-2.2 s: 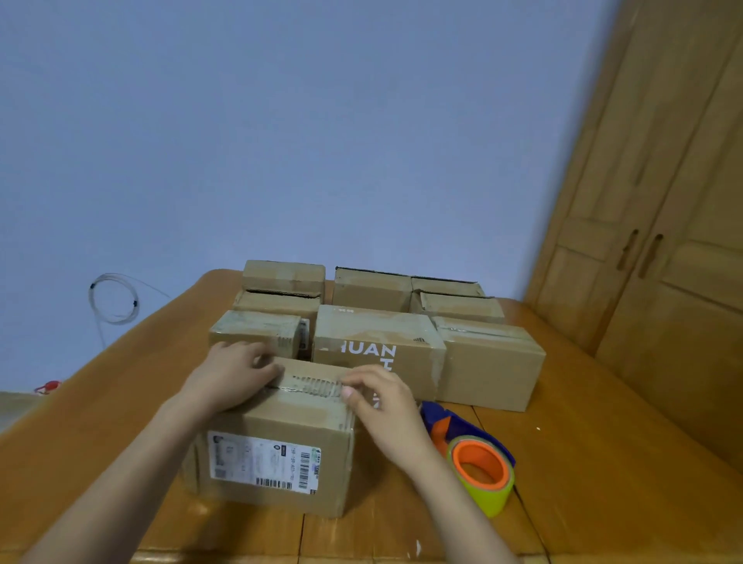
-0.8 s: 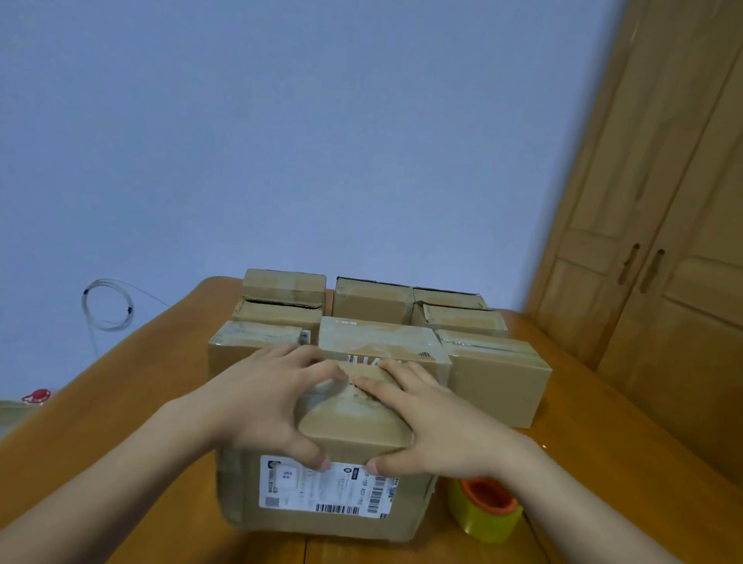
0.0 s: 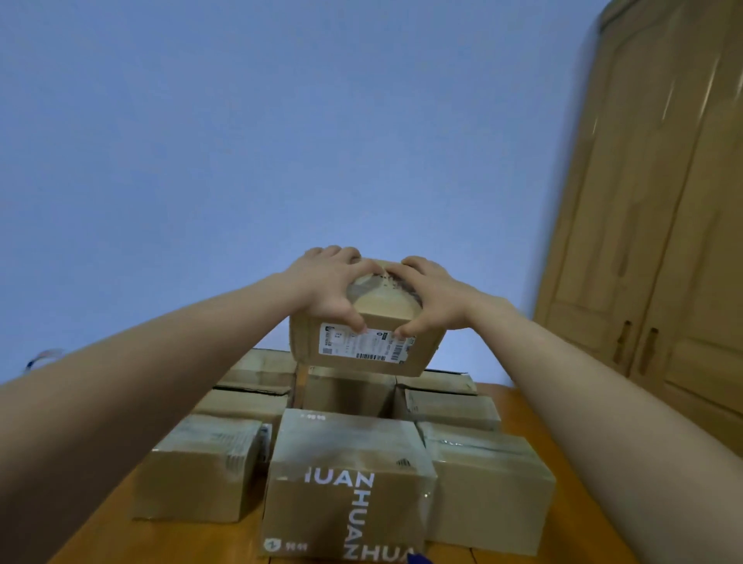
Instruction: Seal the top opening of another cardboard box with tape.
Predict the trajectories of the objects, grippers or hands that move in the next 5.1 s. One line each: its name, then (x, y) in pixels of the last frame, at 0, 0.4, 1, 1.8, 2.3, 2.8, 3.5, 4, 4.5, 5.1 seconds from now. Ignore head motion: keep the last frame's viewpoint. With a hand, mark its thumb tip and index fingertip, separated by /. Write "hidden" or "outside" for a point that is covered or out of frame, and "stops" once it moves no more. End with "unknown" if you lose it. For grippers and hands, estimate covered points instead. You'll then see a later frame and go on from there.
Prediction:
cardboard box with white shipping label: (367, 320) (359, 355) (358, 390) (346, 398) stops
cardboard box with label marked 4-4: (241, 409) (241, 409) (241, 409) (241, 409) (241, 409) (241, 409) (241, 409) (225, 408) (224, 402) (232, 347)
left hand: (368, 327)/(382, 267) (361, 361)/(373, 309) (356, 406)/(362, 359) (355, 410)/(360, 389) (261, 385)/(257, 369) (232, 404)/(223, 386) (234, 404)/(222, 387) (234, 409)/(223, 387) (223, 407)/(216, 385) (218, 334)/(215, 314)
right hand: (393, 333)/(383, 262) (384, 366)/(379, 304) (374, 412)/(369, 355) (355, 405)/(359, 411) (320, 400)/(320, 388) (321, 400)/(320, 390) (277, 382)/(275, 364) (250, 418)/(247, 394) (252, 405)/(251, 391) (258, 333)/(256, 332)

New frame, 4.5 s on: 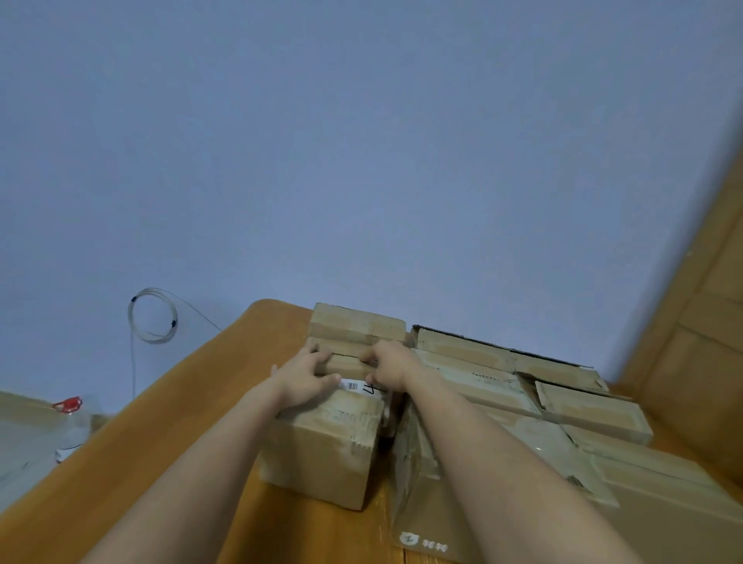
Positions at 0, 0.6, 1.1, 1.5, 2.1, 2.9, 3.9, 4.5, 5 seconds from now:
cardboard box with label marked 4-4: (346, 372) (386, 320) (616, 457) outside outside outside outside stops
left hand: (342, 376)/(328, 349) (354, 300)/(348, 275) (497, 400)/(489, 349) outside outside/(516, 524) outside/(521, 542) outside (560, 520)/outside (527, 492)/(550, 560)
right hand: (369, 376)/(363, 360) (401, 303)/(395, 302) (588, 430)/(556, 364) outside outside outside outside outside/(671, 494) (708, 546)/(676, 492)

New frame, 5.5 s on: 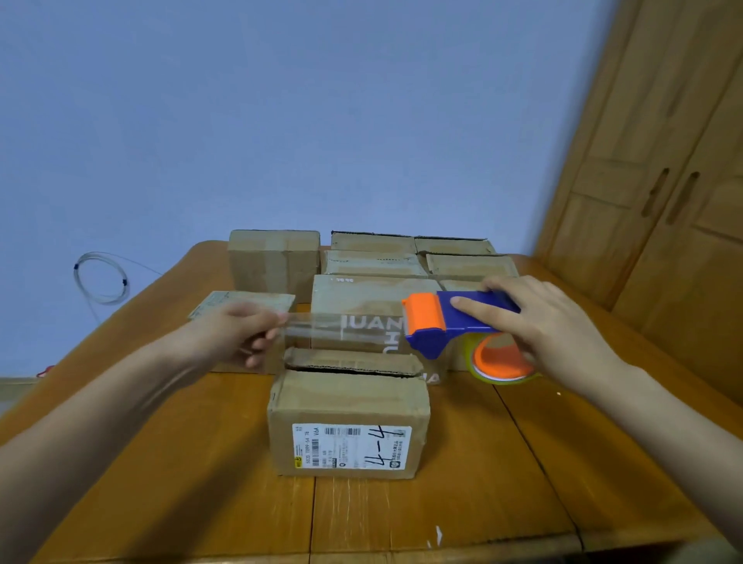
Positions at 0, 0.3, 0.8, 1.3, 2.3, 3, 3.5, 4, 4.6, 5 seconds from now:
cardboard box with label marked 4-4: (349, 416) (349, 416) (349, 416) (349, 416) (349, 416) (349, 416) (336, 415) (326, 416) stops
blue and orange tape dispenser: (470, 333) (508, 363) (497, 365) (479, 397) (472, 407) (473, 414) (463, 423) (459, 425) (487, 445) (457, 438)
left hand: (292, 310)/(270, 340) (267, 348)/(236, 374) (253, 344)/(229, 378) (254, 345)/(231, 383) (276, 386)/(289, 412) (258, 381)/(266, 405) (359, 361)/(366, 322) (387, 392)/(374, 334) (391, 387)/(372, 341) (409, 405)/(397, 343)
right hand: (508, 331)/(458, 290) (540, 365)/(495, 321) (523, 366)/(484, 324) (512, 404)/(471, 358) (510, 428)/(472, 372) (504, 433)/(472, 375) (483, 449)/(460, 384) (473, 451)/(456, 381) (508, 485)/(478, 406) (485, 468)/(441, 405)

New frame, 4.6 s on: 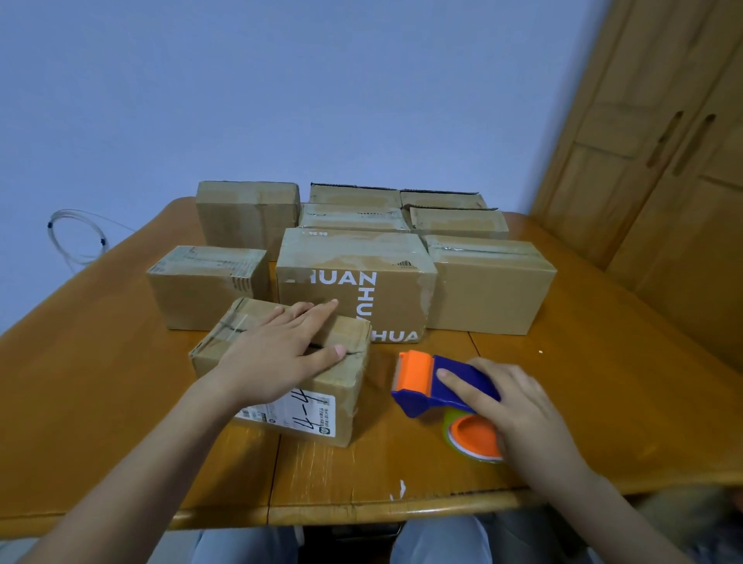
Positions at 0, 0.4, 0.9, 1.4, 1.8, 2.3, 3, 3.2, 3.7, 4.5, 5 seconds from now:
cardboard box with label marked 4-4: (284, 372) (281, 371) (277, 366) (280, 361) (279, 364) (277, 364) (285, 428) (280, 433) (273, 427) stops
blue and orange tape dispenser: (452, 401) (421, 394) (419, 391) (416, 375) (424, 343) (463, 352) (460, 344) (458, 341) (431, 324) (414, 293) (421, 286)
left hand: (352, 342)/(340, 296) (368, 360)/(366, 297) (380, 364)/(384, 302) (378, 358)/(384, 302) (384, 354)/(379, 297) (357, 304)/(376, 296) (390, 362)/(349, 345) (383, 344)/(335, 342) (324, 246)/(374, 298) (286, 220)/(388, 283) (282, 219)/(386, 266)
right hand: (478, 440)/(448, 363) (456, 424)/(411, 361) (446, 412)/(405, 356) (427, 373)/(381, 340) (439, 341)/(394, 311) (492, 340)/(437, 294) (478, 340)/(445, 289) (477, 337)/(444, 287) (448, 316)/(413, 264) (434, 301)/(406, 248) (458, 296)/(426, 239)

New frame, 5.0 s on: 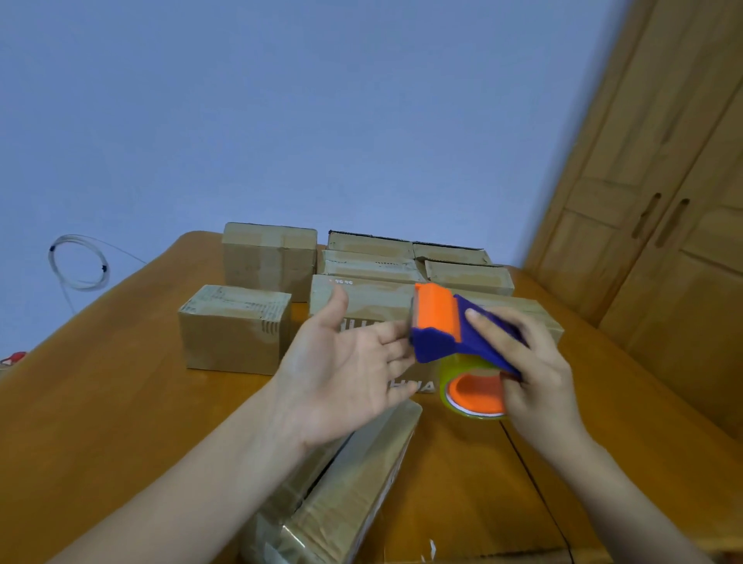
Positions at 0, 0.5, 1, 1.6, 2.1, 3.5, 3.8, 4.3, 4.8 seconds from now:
cardboard box with label marked 4-4: (337, 486) (337, 486) (337, 486) (386, 478) stops
blue and orange tape dispenser: (463, 347) (465, 352) (479, 360) (461, 360) (466, 362) (505, 364) (504, 367) (507, 365) (498, 366)
left hand: (346, 281)/(432, 326) (368, 295)/(433, 324) (362, 355)/(388, 349) (405, 400)/(405, 362) (411, 337)/(408, 379) (324, 342)/(311, 371) (320, 343)/(311, 374) (316, 335)/(316, 375) (316, 342)/(303, 376)
right hand: (495, 357)/(471, 305) (489, 367)/(471, 305) (504, 373)/(492, 320) (501, 375)/(465, 318) (501, 363)/(473, 319) (521, 368)/(492, 329) (520, 383)/(489, 334) (524, 372)/(495, 331) (514, 377)/(485, 334)

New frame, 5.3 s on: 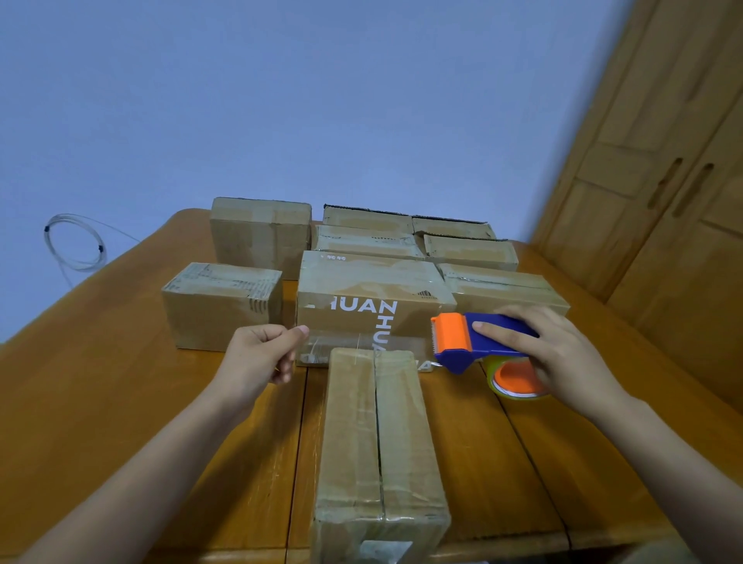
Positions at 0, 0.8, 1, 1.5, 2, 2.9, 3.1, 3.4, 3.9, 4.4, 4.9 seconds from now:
cardboard box with label marked 4-4: (380, 458) (380, 458) (377, 458) (361, 458) (328, 448) (282, 421) stops
blue and orange tape dispenser: (491, 350) (470, 390) (467, 394) (465, 398) (460, 406) (412, 434) (413, 442) (419, 468) (410, 462) (387, 446) (456, 456)
left hand: (303, 325)/(288, 361) (330, 358)/(329, 395) (329, 358)/(330, 398) (329, 361)/(341, 382) (372, 346)/(338, 312) (380, 369)/(347, 289) (381, 369)/(346, 287) (381, 372)/(348, 289) (384, 383)/(352, 291) (380, 384)/(354, 291) (377, 385)/(354, 289)
right hand: (512, 357)/(479, 315) (487, 404)/(461, 353) (481, 415)/(461, 358) (480, 417)/(459, 361) (473, 434)/(461, 367) (436, 497)/(412, 400) (440, 470)/(408, 394) (459, 475)/(410, 398) (425, 461)/(391, 394) (398, 451)/(366, 414) (446, 439)/(437, 387)

